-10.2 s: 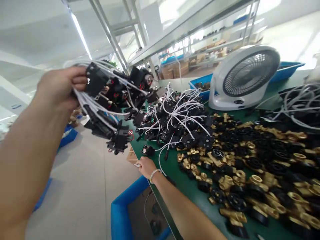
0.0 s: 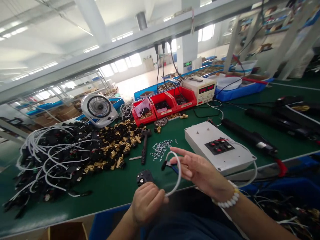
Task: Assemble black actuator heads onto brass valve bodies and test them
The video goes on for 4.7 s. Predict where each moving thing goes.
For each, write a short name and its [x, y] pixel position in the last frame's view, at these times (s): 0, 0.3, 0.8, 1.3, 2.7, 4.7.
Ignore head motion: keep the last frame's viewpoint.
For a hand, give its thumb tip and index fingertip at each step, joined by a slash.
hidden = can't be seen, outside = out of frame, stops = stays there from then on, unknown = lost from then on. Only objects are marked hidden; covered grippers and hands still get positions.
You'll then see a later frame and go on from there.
black actuator head with white cable: [145, 179] [129, 170] stops
white tester lead with black connector: [253, 177] [253, 177] [253, 177] [248, 180] [240, 186] hidden
left hand: [166, 195]/[166, 195] [150, 178]/[148, 180] [198, 195]/[199, 187] [188, 191]/[187, 181] [189, 191]/[186, 191] [128, 168]/[127, 166]
right hand: [183, 155]/[170, 150] [200, 165]/[204, 167] [210, 191]/[196, 180] [216, 188]/[216, 187] [209, 202]/[213, 225] [166, 192]/[161, 190]

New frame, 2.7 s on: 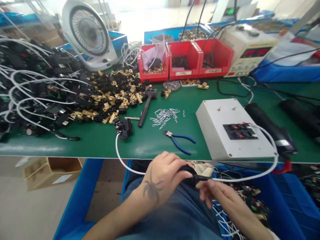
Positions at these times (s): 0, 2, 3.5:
brass valve body with black collar: hidden [118, 129] [175, 162]
white tester lead with black connector: [250, 177] hidden [227, 160]
left hand: [191, 168]/[184, 164] [123, 127]/[122, 125] [145, 152]/[149, 133]
right hand: [205, 181]/[196, 193] [164, 162]/[160, 159] [169, 173]/[169, 155]

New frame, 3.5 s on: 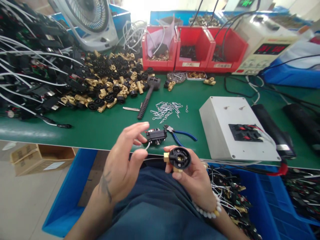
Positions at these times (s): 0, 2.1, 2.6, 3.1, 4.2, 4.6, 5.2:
black actuator head with white cable: [156, 137] hidden hidden [104, 131] [154, 162] [155, 162] [139, 147]
brass valve body with black collar: [178, 160] hidden hidden [138, 155] hidden hidden [156, 176]

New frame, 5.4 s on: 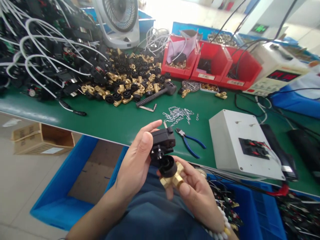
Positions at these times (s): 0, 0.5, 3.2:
left hand: [146, 128]/[159, 123] [147, 128]/[160, 122] [163, 144]/[161, 127]

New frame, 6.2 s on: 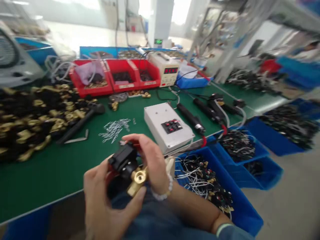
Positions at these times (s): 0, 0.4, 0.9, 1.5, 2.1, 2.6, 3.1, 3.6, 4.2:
black actuator head with white cable: [124, 160] [119, 160] [100, 156] [95, 160] [95, 165] [99, 163] [100, 162] [100, 162] [103, 162]
brass valve body with black collar: [137, 180] [129, 182] [111, 166] [107, 171] [105, 185] [109, 185] [108, 182] [109, 182] [112, 182]
small metal retaining clip: hidden hidden hidden [126, 132] [100, 169] [92, 174] [92, 173] [93, 173] [98, 171]
left hand: [138, 186]/[112, 159] [132, 183]/[103, 157] [111, 169]/[91, 153] [110, 174]/[85, 155] [112, 185]/[81, 158] [114, 185]/[86, 159] [112, 182]/[89, 157] [112, 182]/[90, 158] [114, 184]/[94, 158]
right hand: [141, 134]/[121, 140] [136, 137]/[116, 144] [126, 129]/[127, 126] [130, 135]/[126, 134] [105, 158]/[92, 160] [100, 166]/[90, 172] [103, 164]/[93, 172] [102, 163]/[94, 170] [105, 163]/[99, 169]

